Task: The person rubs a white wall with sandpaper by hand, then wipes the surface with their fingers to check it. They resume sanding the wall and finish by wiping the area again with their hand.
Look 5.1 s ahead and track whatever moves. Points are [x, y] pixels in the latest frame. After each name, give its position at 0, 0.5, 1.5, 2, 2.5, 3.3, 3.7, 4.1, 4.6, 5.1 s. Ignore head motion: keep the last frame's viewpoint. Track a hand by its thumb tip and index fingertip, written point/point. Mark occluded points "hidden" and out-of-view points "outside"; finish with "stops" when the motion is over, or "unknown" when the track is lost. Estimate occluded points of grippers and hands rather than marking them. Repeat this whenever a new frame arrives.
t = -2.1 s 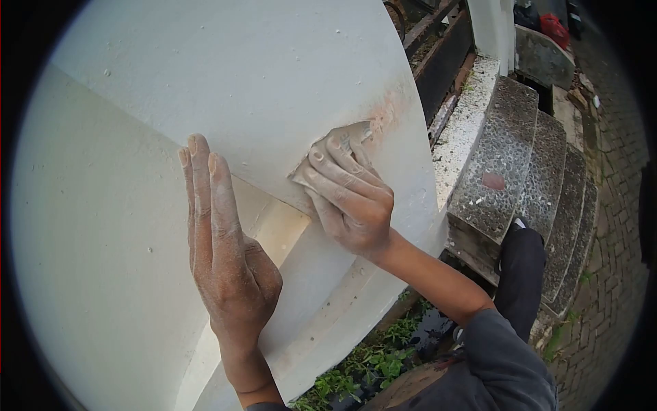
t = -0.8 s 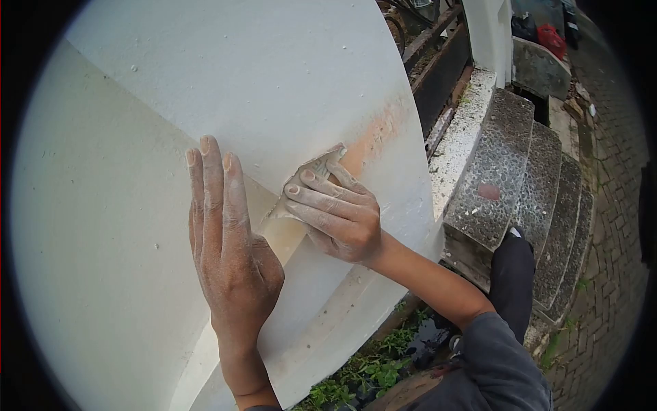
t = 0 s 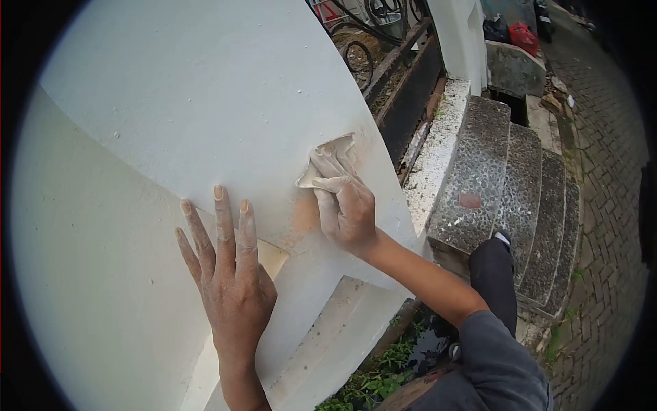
folded piece of sandpaper: [326, 159] [357, 118] [315, 182] [369, 115] [305, 191] [339, 153] [282, 223] [340, 149] [282, 218] [361, 134]
left hand: [231, 266]/[245, 201] [243, 274]/[263, 203] [256, 275]/[264, 204] [256, 276]/[265, 210] [242, 272]/[247, 205] [232, 268]/[245, 205] [232, 261]/[246, 201] [221, 274]/[240, 199] [224, 273]/[242, 199] [229, 274]/[250, 202]
right hand: [318, 184]/[318, 180] [342, 148]/[346, 151] [312, 212]/[315, 210] [360, 139]/[360, 139] [319, 196]/[323, 198] [329, 175]/[330, 176] [290, 242]/[294, 244] [327, 183]/[327, 185] [300, 216]/[303, 217] [348, 164]/[346, 163]

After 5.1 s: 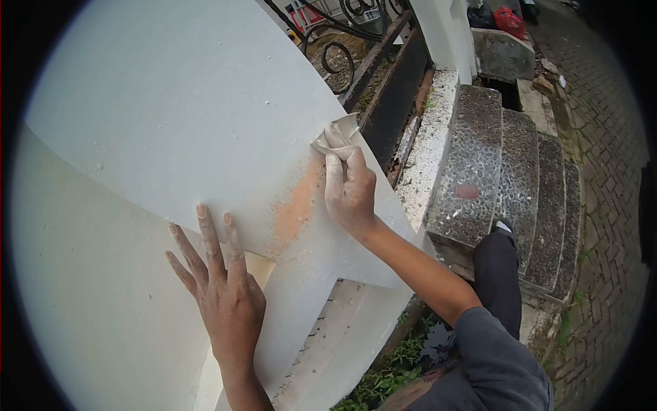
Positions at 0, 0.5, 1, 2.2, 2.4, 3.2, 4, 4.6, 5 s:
folded piece of sandpaper: [337, 137] [324, 187] [308, 217] [302, 230] [359, 140] [318, 177] [301, 166] [407, 183] [419, 236]
right hand: [326, 168]/[324, 167] [325, 209]/[324, 212] [305, 245]/[300, 234] [318, 224]/[318, 225] [355, 163]/[353, 163] [326, 189]/[326, 189] [304, 188]/[301, 189] [419, 161]/[410, 161] [429, 215]/[424, 216]

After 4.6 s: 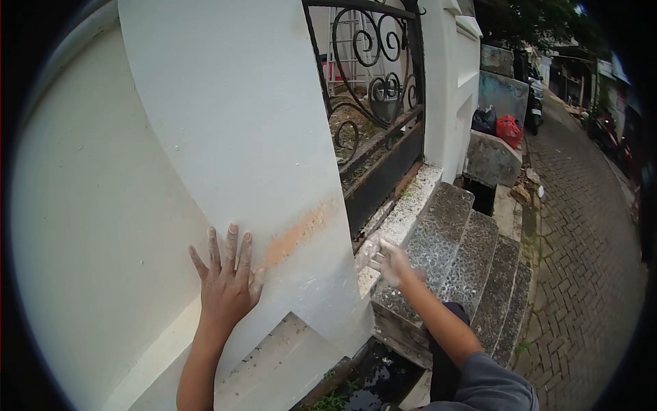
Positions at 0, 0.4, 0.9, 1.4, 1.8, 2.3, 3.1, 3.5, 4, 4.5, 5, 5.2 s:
folded piece of sandpaper: [368, 253] [366, 295] [381, 345] [384, 370] [380, 383] [391, 390] [380, 401] [389, 381] [357, 298] [363, 279] [368, 273] [362, 274]
left hand: [255, 269]/[248, 234] [336, 322]/[320, 306] [370, 357]/[371, 353] [371, 385]/[370, 380] [368, 399]/[364, 392] [388, 401]/[385, 390] [362, 403]/[363, 400] [379, 393]/[377, 389] [289, 240]/[275, 199] [335, 231]/[340, 191] [336, 253]/[349, 222] [344, 210]/[347, 169]
right hand: [382, 239]/[375, 237] [378, 280]/[374, 280] [411, 339]/[410, 327] [413, 371]/[414, 343] [401, 386]/[403, 356] [395, 402]/[388, 398] outside/[387, 388] [392, 391]/[389, 389] [358, 299]/[353, 295] [365, 280]/[358, 275] [369, 274]/[364, 269] [363, 276]/[356, 268]

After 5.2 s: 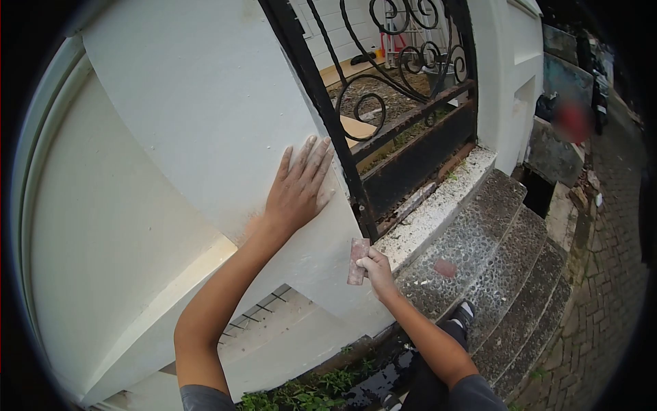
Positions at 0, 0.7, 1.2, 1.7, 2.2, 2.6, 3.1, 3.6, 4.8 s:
folded piece of sandpaper: [358, 261] [368, 252] [367, 255] [368, 273] [371, 278] [364, 282] [298, 194] [276, 222] [227, 226]
left hand: [330, 193]/[330, 149] [335, 218]/[347, 183] [270, 223]/[263, 184] [251, 221]/[240, 185] [224, 186]/[207, 147] [188, 181]/[174, 154] [199, 211]/[198, 180] [190, 216]/[192, 187] [182, 208]/[195, 187]
right hand: [359, 263]/[353, 253] [369, 253]/[364, 246] [368, 254]/[363, 249] [368, 272]/[362, 261] [373, 278]/[369, 272] [366, 276]/[361, 274] [304, 200]/[293, 185] [280, 226]/[269, 216] [240, 236]/[223, 226]

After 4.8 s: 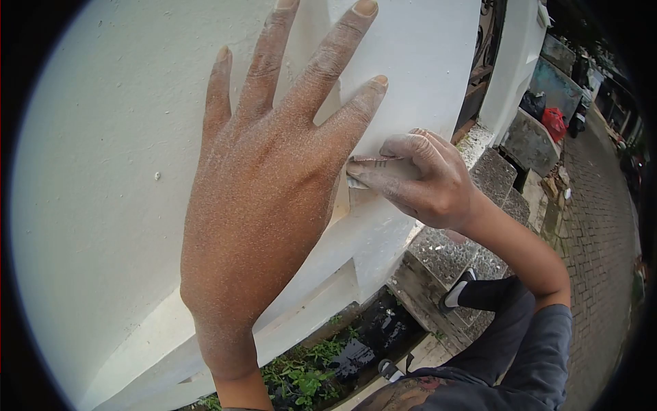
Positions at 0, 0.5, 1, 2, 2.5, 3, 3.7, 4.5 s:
folded piece of sandpaper: [361, 172] [351, 201] [349, 195] [346, 192] [342, 202] [364, 170] [355, 178] [349, 192]
right hand: [387, 191]/[362, 172] [376, 206]/[350, 196] [377, 205]/[351, 191] [368, 203]/[342, 191] [367, 211]/[341, 200] [387, 191]/[364, 174] [372, 199]/[345, 183] [367, 210]/[338, 194]

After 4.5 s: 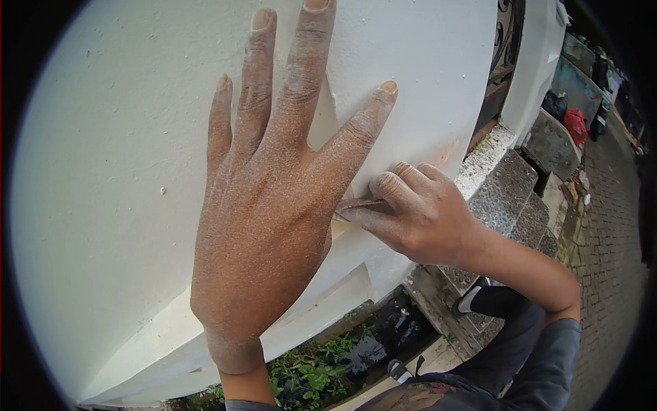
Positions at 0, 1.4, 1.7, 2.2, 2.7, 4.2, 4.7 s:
folded piece of sandpaper: [355, 206] [367, 196] [349, 221] [349, 210] [361, 192] [361, 192] [365, 188]
right hand: [373, 224]/[344, 207] [382, 214]/[352, 197] [372, 234]/[342, 218] [379, 224]/[349, 205] [379, 215]/[349, 206] [380, 211]/[358, 209] [385, 201]/[362, 191]

